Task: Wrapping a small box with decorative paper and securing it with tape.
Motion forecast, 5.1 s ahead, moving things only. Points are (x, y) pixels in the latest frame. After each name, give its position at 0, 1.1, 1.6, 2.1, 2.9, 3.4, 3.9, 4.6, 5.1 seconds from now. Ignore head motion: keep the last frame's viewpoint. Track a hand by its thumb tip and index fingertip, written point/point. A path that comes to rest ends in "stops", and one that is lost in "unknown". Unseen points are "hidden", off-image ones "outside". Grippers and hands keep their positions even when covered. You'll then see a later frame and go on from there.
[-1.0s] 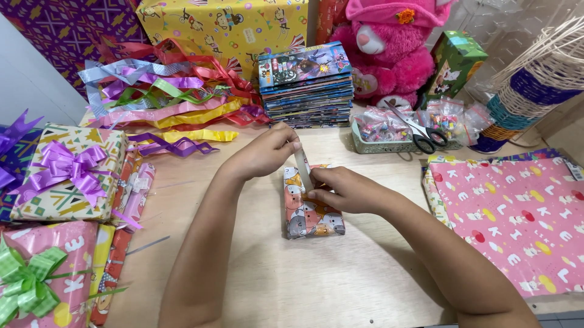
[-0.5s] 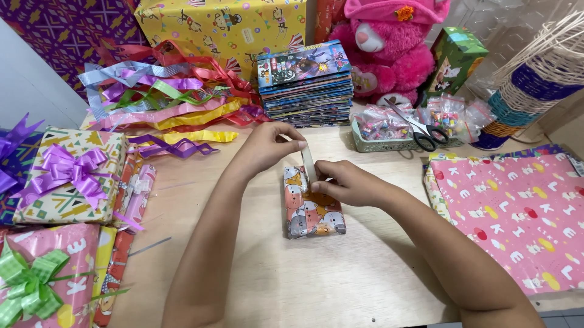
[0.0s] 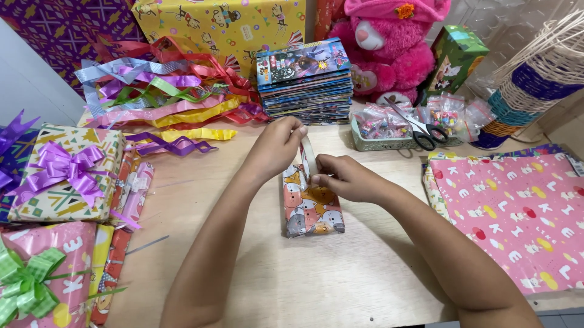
black-handled scissors: (416, 126) (413, 125) (405, 123) (376, 153) (367, 154) (370, 154) (402, 121) (431, 122) (431, 122)
left hand: (301, 130)/(304, 134) (307, 159)/(304, 141) (309, 162)/(306, 143) (311, 163)/(307, 146) (314, 166)/(311, 149) (314, 167)/(311, 147) (315, 165)/(308, 140) (309, 161)/(305, 133) (303, 173)/(298, 146)
right hand: (317, 176)/(321, 177) (439, 140)/(417, 120) (423, 139)/(400, 116) (404, 164)/(373, 149) (398, 162)/(364, 150) (400, 161)/(365, 151) (418, 135)/(405, 120) (322, 194)/(313, 177) (316, 193)/(317, 187)

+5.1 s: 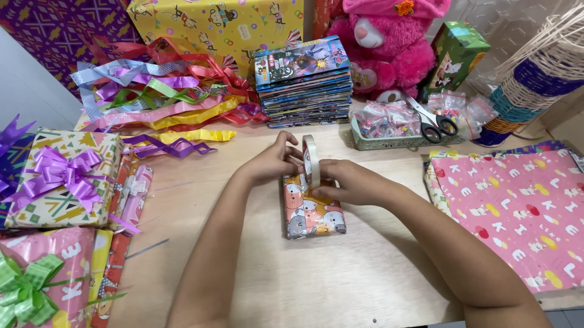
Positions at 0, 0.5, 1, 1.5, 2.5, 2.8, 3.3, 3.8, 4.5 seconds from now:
small box wrapped in cartoon animal paper: (313, 201) (313, 201) (320, 203) (329, 208) (328, 208) (328, 208) (326, 208) (311, 197) (309, 150)
roll of clear tape: (310, 162) (355, 103) (391, 115) stops
left hand: (303, 172)/(298, 146) (303, 175)/(300, 146) (305, 177)/(313, 152) (313, 180)/(325, 157) (315, 181)/(317, 151) (315, 180)/(317, 152) (314, 181)/(318, 151) (303, 166)/(305, 137) (306, 157)/(306, 145)
right hand: (316, 193)/(317, 187) (366, 132)/(367, 125) (344, 153)/(339, 142) (329, 160)/(329, 158) (325, 182)/(334, 184) (329, 180)/(340, 176) (326, 164)/(323, 166) (344, 183)/(316, 167) (327, 162)/(319, 146)

